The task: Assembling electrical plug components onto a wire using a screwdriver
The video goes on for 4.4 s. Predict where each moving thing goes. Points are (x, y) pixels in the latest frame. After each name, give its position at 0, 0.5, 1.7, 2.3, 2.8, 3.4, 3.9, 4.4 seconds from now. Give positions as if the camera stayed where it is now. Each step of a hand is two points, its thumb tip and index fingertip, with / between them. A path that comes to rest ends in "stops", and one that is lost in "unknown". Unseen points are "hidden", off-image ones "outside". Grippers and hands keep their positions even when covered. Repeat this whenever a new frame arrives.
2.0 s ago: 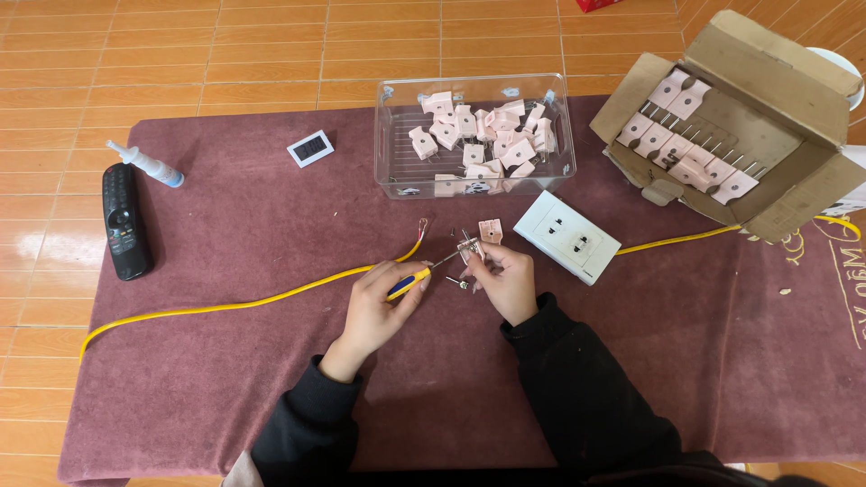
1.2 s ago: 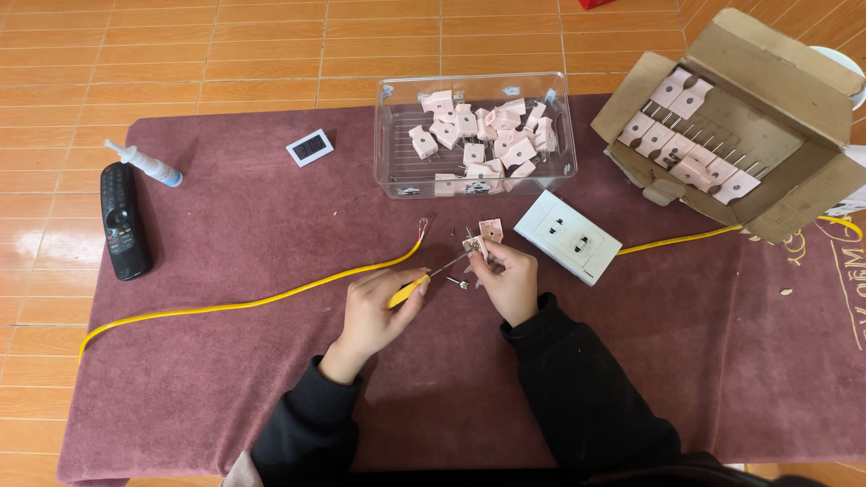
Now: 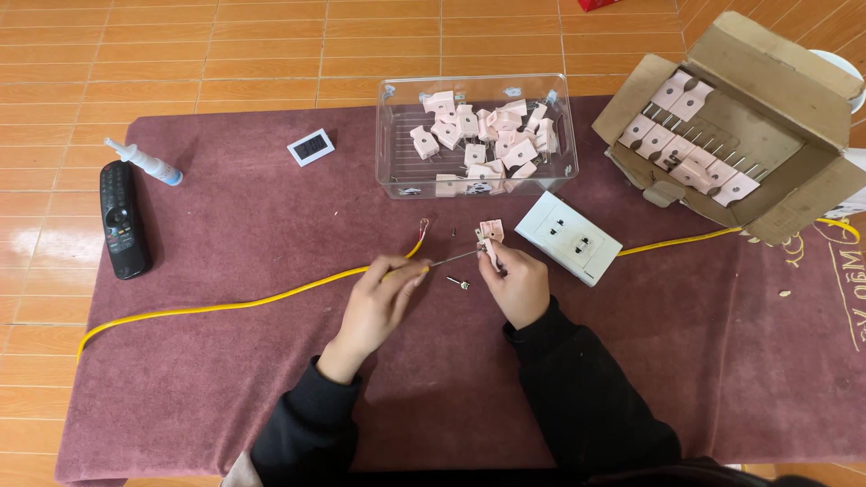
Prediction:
yellow and blue screwdriver: (418, 269) (415, 273) (416, 270) (410, 282) (407, 286) (408, 294) (394, 286) (386, 282)
pink plug body with metal prong: (489, 250) (486, 253) (492, 252) (472, 270) (468, 270) (465, 278) (477, 261) (456, 278)
metal plug pin: (460, 283) (460, 283) (460, 283) (460, 283) (451, 285) (441, 288) (433, 275) (428, 271)
left hand: (419, 278)/(429, 265) (408, 267)/(413, 242) (422, 275)/(426, 254) (424, 282)/(421, 275) (421, 280)/(426, 268) (433, 292)/(440, 285) (422, 281)/(428, 274) (417, 272)/(423, 268)
right hand: (479, 253)/(485, 241) (479, 257)/(484, 247) (484, 254)/(491, 243) (468, 265)/(464, 271) (465, 263)/(457, 268) (462, 274)/(454, 279) (478, 256)/(468, 259) (456, 277)/(450, 278)

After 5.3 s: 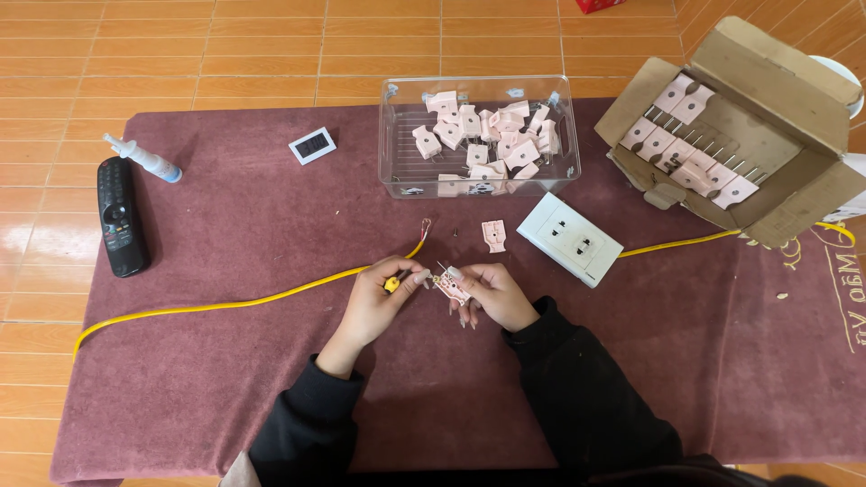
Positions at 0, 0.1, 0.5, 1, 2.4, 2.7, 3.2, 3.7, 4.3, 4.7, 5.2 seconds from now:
yellow and blue screwdriver: (392, 284) (394, 285) (394, 286) (399, 277) (408, 262) (412, 263) (416, 267) (419, 268) (423, 272) stops
pink plug body with metal prong: (452, 285) (452, 287) (453, 287) (452, 289) (475, 266) (479, 255) (478, 252) (488, 248) stops
left hand: (423, 277)/(425, 275) (424, 278)/(427, 277) (423, 281)/(426, 256) (430, 282)/(431, 282) (417, 270)/(415, 252) (420, 272)/(419, 252) (424, 275)/(422, 256) (424, 278)/(423, 260) (427, 283)/(430, 267) stops
right hand: (458, 276)/(448, 283) (459, 276)/(449, 283) (456, 277)/(448, 283) (452, 282)/(443, 284) (473, 268)/(467, 264) (474, 255)/(472, 254) (471, 252)/(469, 244) (479, 250)/(486, 236) stops

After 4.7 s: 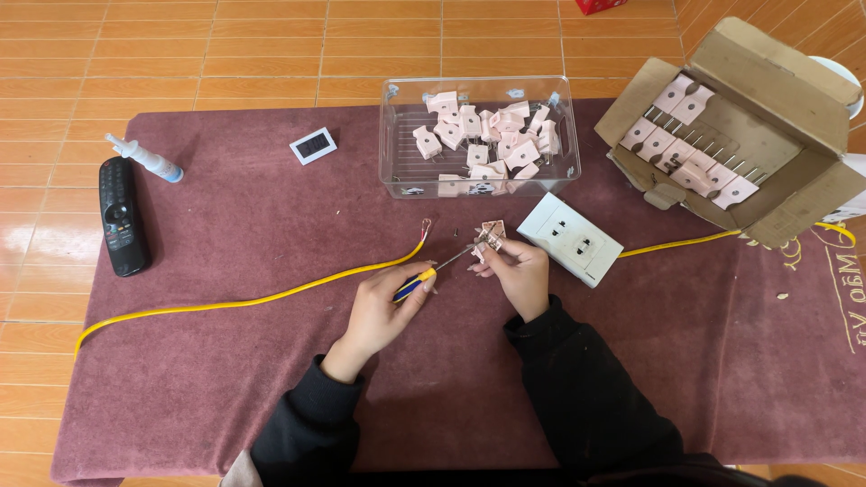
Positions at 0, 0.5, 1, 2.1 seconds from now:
left hand: (428, 287)/(431, 270) (427, 287)/(430, 272) (424, 282)/(428, 270) (409, 269)/(418, 251)

